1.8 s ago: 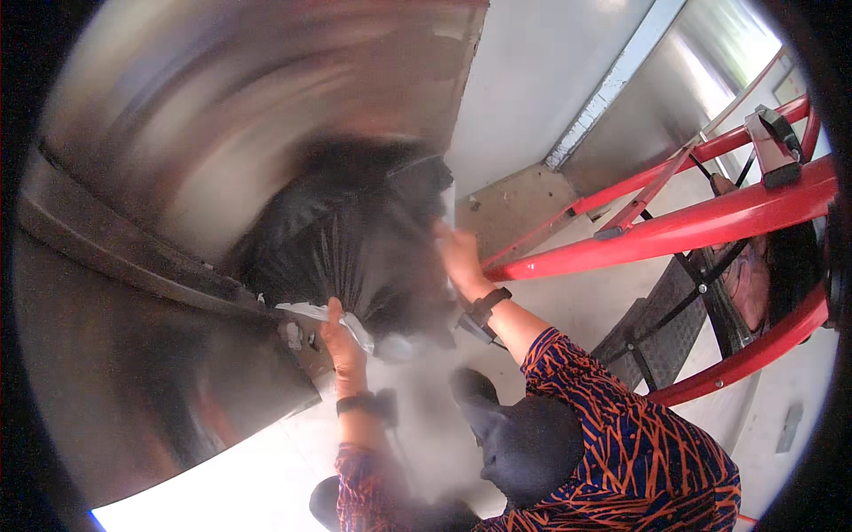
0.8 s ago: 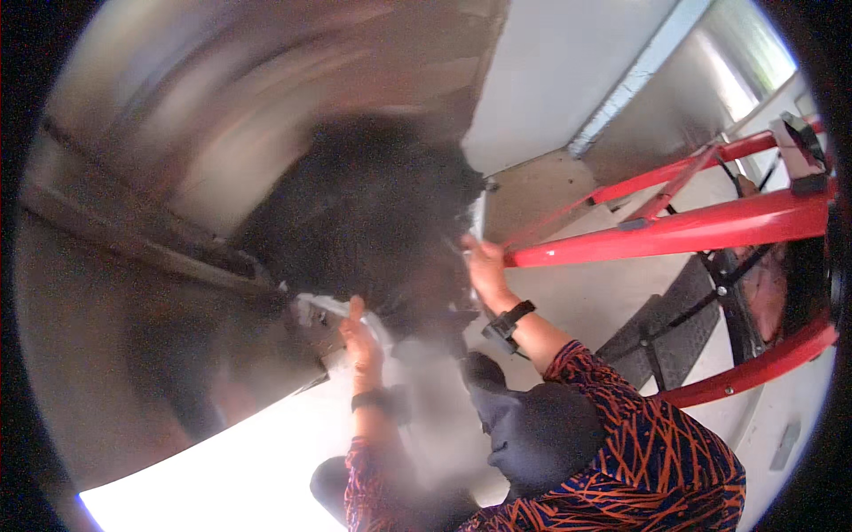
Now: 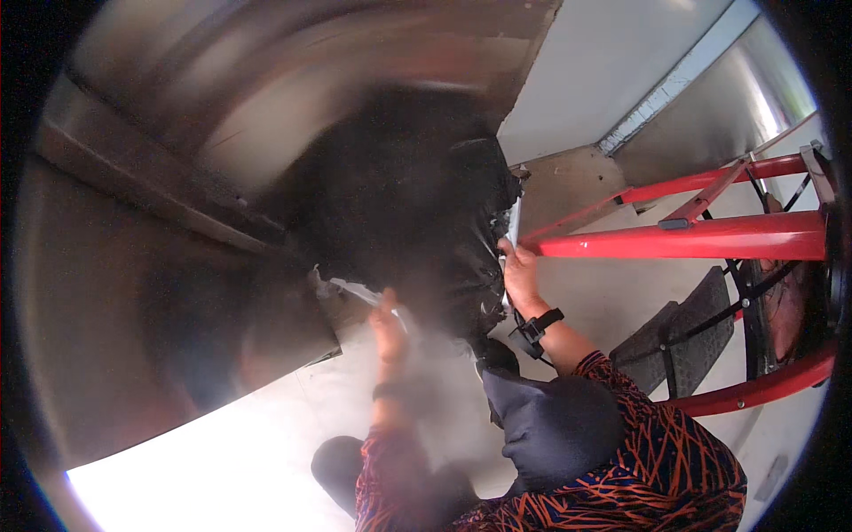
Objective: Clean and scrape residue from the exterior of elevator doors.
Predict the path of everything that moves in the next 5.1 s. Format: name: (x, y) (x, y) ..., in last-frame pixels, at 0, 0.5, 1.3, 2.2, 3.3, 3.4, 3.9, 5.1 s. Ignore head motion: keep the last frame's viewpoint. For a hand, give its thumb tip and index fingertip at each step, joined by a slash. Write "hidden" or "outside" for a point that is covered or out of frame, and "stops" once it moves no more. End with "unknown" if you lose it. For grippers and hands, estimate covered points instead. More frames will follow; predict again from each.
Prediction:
large black and white protective film sheet: (415, 239) (422, 244) (416, 272) (394, 263) (404, 266) (407, 264) (418, 262) (439, 261)
left hand: (384, 293)/(387, 300) (385, 304)/(383, 309) (381, 315)/(389, 315) (410, 332)/(416, 327) (307, 233)/(316, 248) (310, 236)/(321, 248) (320, 244)/(328, 253) (351, 276)/(354, 283)
right hand: (499, 245)/(493, 251) (496, 259)/(490, 269) (506, 287)/(494, 289) (417, 320)/(412, 309) (422, 320)/(428, 317) (425, 320)/(427, 315) (439, 324)/(431, 314) (469, 310)/(464, 298)

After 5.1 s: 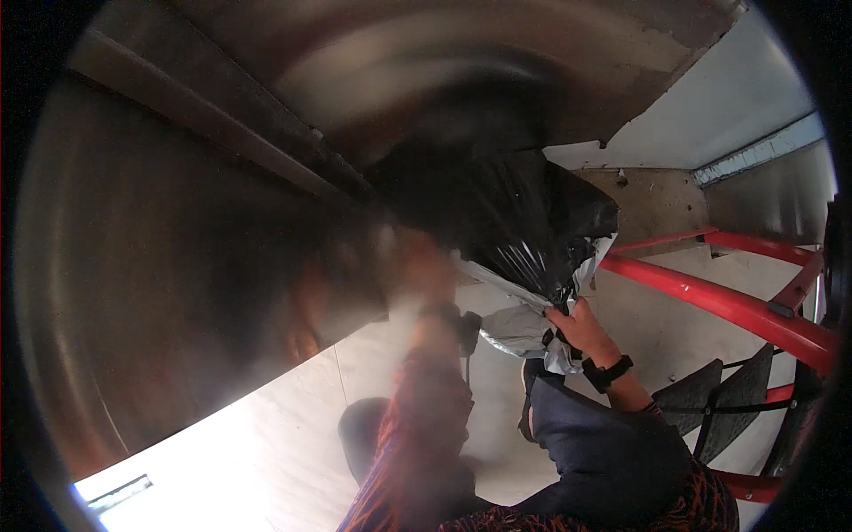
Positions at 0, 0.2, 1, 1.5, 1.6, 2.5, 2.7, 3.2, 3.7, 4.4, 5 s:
large black and white protective film sheet: (526, 246) (532, 249) (541, 249) (547, 250) (549, 249) (558, 256) (581, 258) (586, 268) (573, 276) (578, 271) (584, 272)
left hand: (423, 234)/(422, 242) (431, 236)/(437, 243) (440, 241)/(445, 252) (462, 253)/(468, 262) (468, 253)/(473, 262) (509, 271)/(494, 268) (540, 289)/(526, 268) (559, 303)/(555, 296) (554, 307)/(540, 294) (507, 236)/(505, 238) (515, 223)/(517, 212)
right hand: (547, 311)/(544, 296) (556, 312)/(554, 298) (573, 309)/(573, 302) (587, 310)/(593, 302) (587, 309)/(591, 303) (606, 318)/(604, 313) (619, 320)/(617, 312) (622, 326)/(620, 320) (608, 336)/(611, 322) (612, 335)/(614, 335) (605, 345)/(608, 336)

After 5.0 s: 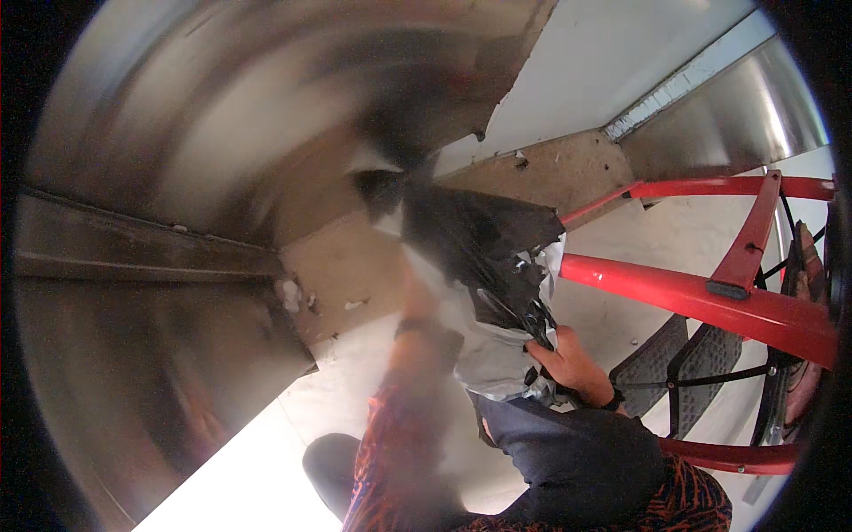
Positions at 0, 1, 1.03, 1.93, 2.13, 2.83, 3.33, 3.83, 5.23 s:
large black and white protective film sheet: (490, 279) (497, 300) (512, 306) (429, 310) (398, 388) (390, 392) (394, 392) (404, 390) (398, 393)
small black and white film piece: hidden hidden hidden (457, 150) (457, 150) (453, 147) (427, 179) (455, 161) (452, 164)
left hand: (408, 248)/(409, 235) (430, 277)/(426, 251) (437, 280)/(433, 253) (414, 349)/(402, 320) (377, 385)/(366, 357) (364, 377)/(360, 353) (371, 353)/(367, 340) (382, 340)/(381, 328) (369, 343)/(368, 335)
right hand: (529, 349)/(532, 336) (538, 372)/(540, 350) (550, 378)/(553, 356) (444, 358)/(440, 325) (455, 251)/(458, 228) (436, 159)/(446, 167) (448, 207)/(442, 214) (462, 146)/(458, 151) (487, 160)/(472, 164)

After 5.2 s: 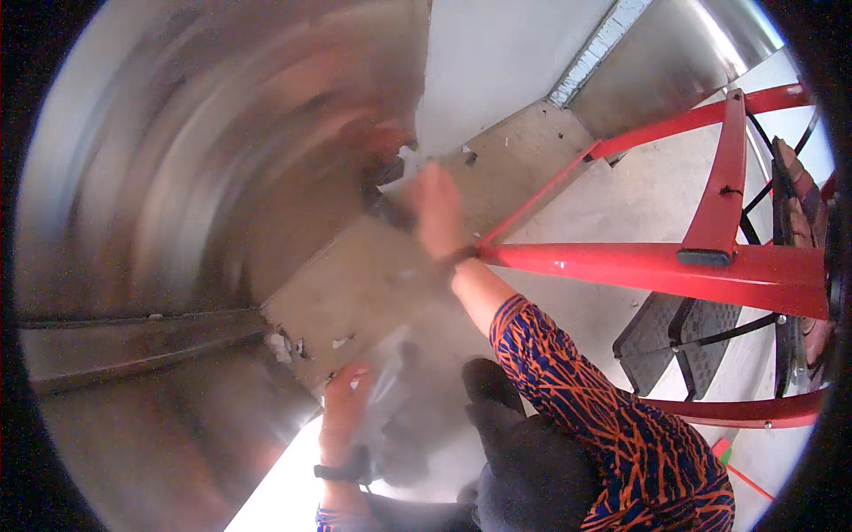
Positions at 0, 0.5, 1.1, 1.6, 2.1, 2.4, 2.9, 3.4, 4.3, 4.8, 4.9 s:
large black and white protective film sheet: (403, 419) (405, 417) (404, 414) (407, 413) hidden hidden hidden (301, 335) stops
small black and white film piece: (395, 186) (396, 180) (401, 178) (407, 176) (397, 169) (408, 138) (397, 150) (396, 153) stops
left hand: (367, 377)/(365, 368) (372, 376)/(370, 366) (374, 374)/(373, 366) (382, 370)/(376, 362) (370, 200)/(377, 203) (386, 150)/(397, 154) (385, 164)/(390, 169) (394, 173)/(396, 180) (405, 185)/(402, 195) stops
right hand: (432, 171)/(419, 179) (411, 149)/(407, 159) (425, 180)/(421, 190) (437, 176)/(426, 183) (424, 166)/(415, 173) (430, 154)/(420, 165) (421, 166)/(414, 174) (423, 170)/(415, 178) (419, 181)/(414, 191) (414, 188)/(416, 194) (413, 188)/(416, 192)

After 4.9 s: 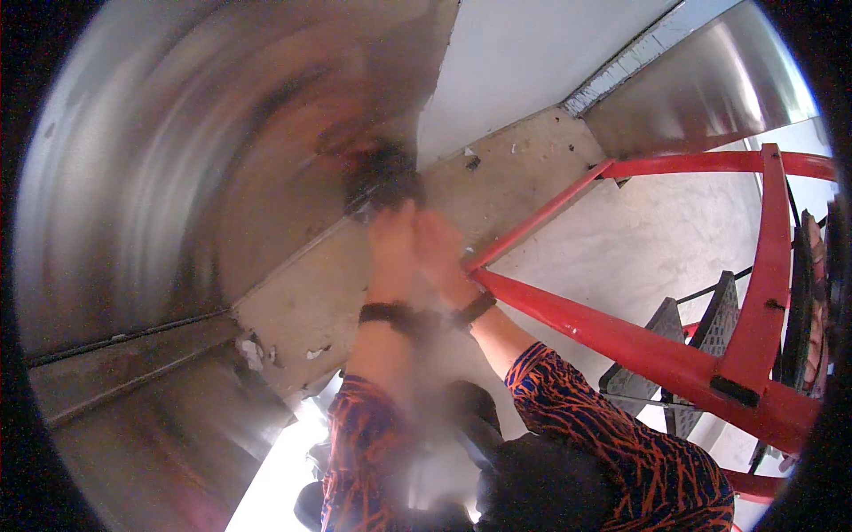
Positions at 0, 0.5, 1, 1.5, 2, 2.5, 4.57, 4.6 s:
small black and white film piece: (394, 190) (387, 193) (393, 194) (394, 198) (393, 203) (393, 213) (287, 349) (286, 349)
left hand: (410, 210)/(404, 214) (406, 213)/(401, 215) (408, 212)/(404, 216) (404, 217)/(401, 225) (409, 219)/(406, 223) (419, 231)/(416, 238) (306, 377)/(310, 380) (305, 379)/(308, 382)
right hand: (415, 222)/(417, 224) (405, 183)/(413, 189) (418, 166)/(423, 167) (420, 173)/(419, 179) (417, 187)/(411, 195) (423, 204)/(419, 210) (364, 219)/(364, 225) (365, 219)/(366, 224)

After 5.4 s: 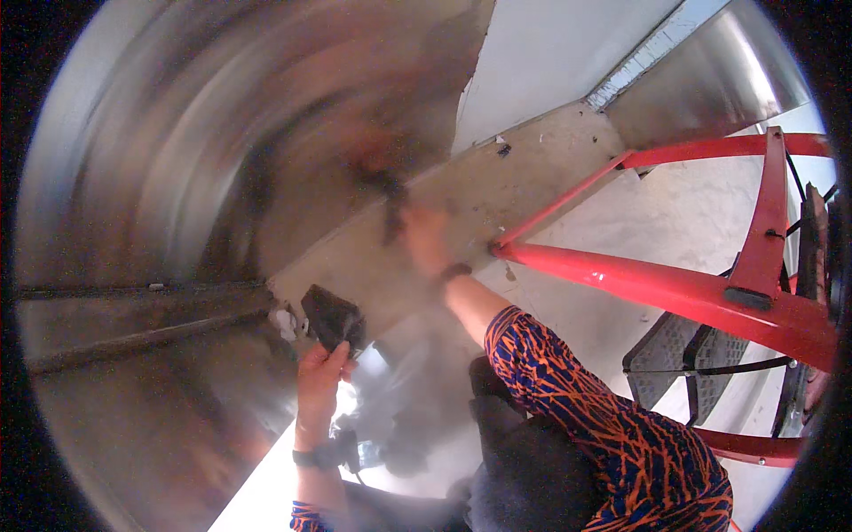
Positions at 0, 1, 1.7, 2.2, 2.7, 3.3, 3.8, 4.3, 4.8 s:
large black and white protective film sheet: (395, 412) (395, 412) (395, 412) (395, 412) (395, 412) (395, 412) (384, 425) (344, 354) (281, 388)
small black and white film piece: (333, 319) (311, 355) (290, 414) (310, 477) (315, 471) (340, 455) hidden hidden hidden
crumpled white film scrap: (282, 322) (282, 322) (282, 322) (353, 291) (433, 257) hidden hidden hidden hidden
left hand: (342, 347)/(347, 352) (357, 345)/(353, 333) (333, 432)/(325, 422) (333, 495)/(322, 488) (330, 488)/(323, 477) (348, 467)/(328, 442) (374, 432)/(358, 409) (327, 344)/(322, 329) (307, 392)/(258, 359)
right hand: (407, 207)/(408, 220) (361, 338)/(354, 330) (324, 394)/(322, 385) (293, 331)/(278, 323) (424, 264)/(420, 253) (405, 414)/(401, 412) (389, 388)/(373, 377) (332, 386)/(324, 341) (273, 412)/(284, 366)

